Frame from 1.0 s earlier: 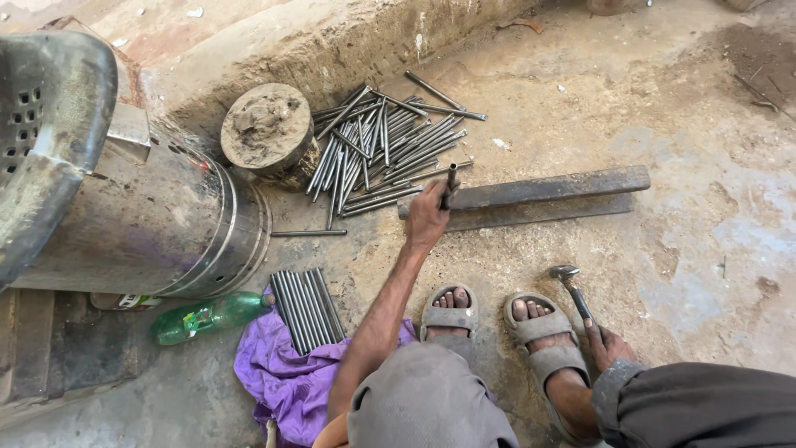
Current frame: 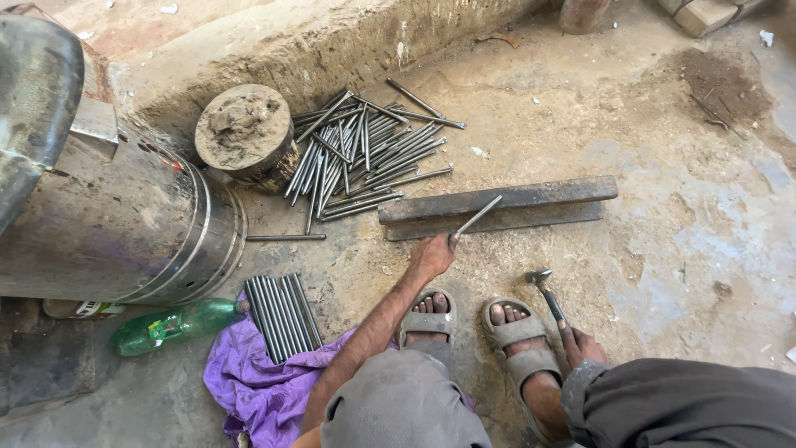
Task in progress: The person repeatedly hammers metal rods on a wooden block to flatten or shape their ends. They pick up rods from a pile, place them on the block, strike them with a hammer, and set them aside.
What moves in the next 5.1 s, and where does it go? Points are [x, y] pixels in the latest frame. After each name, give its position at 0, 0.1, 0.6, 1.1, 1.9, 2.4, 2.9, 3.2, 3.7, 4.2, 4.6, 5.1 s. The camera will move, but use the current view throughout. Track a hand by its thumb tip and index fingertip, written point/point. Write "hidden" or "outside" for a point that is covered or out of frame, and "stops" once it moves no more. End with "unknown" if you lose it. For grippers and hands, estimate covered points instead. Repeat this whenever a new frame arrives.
metal hammer with dark handle: [551, 302] [550, 291] [531, 214] [673, 149] [545, 195] [533, 217] [532, 212] [614, 144] [544, 192] [536, 224] [516, 230] [524, 210]
left hand: [458, 238]/[449, 242] [458, 240]/[449, 246] [446, 230]/[434, 236] [446, 233]/[433, 242] [443, 227]/[440, 221] [438, 237]/[448, 218] [432, 229]/[444, 209] [431, 238]/[441, 220] [439, 233]/[437, 226] [439, 241]/[431, 241] [440, 237]/[432, 230] [434, 231]/[432, 229]
right hand: [559, 319]/[563, 331] [563, 313]/[565, 331] [544, 236]/[543, 255] [606, 191]/[630, 176] [562, 226]/[560, 253] [537, 234]/[540, 258] [541, 230]/[541, 256] [610, 208]/[588, 234] [559, 220]/[558, 248] [549, 245]/[550, 272] [532, 248]/[538, 271] [544, 225]/[550, 251]

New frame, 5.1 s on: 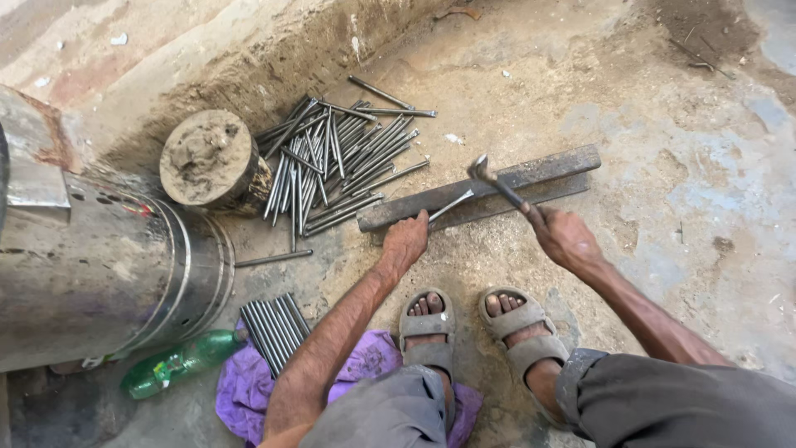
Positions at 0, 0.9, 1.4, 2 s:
metal hammer with dark handle: [506, 193] [485, 203] [514, 196] [510, 206]
steel rod: [446, 208] [430, 242] [435, 275] [445, 210]
left hand: [420, 226]/[418, 224] [421, 240]/[415, 239] [440, 275]/[435, 270] [431, 231]/[425, 224]
right hand: [528, 206]/[539, 230] [502, 220]/[512, 239] [526, 214]/[534, 239] [522, 229]/[524, 247]

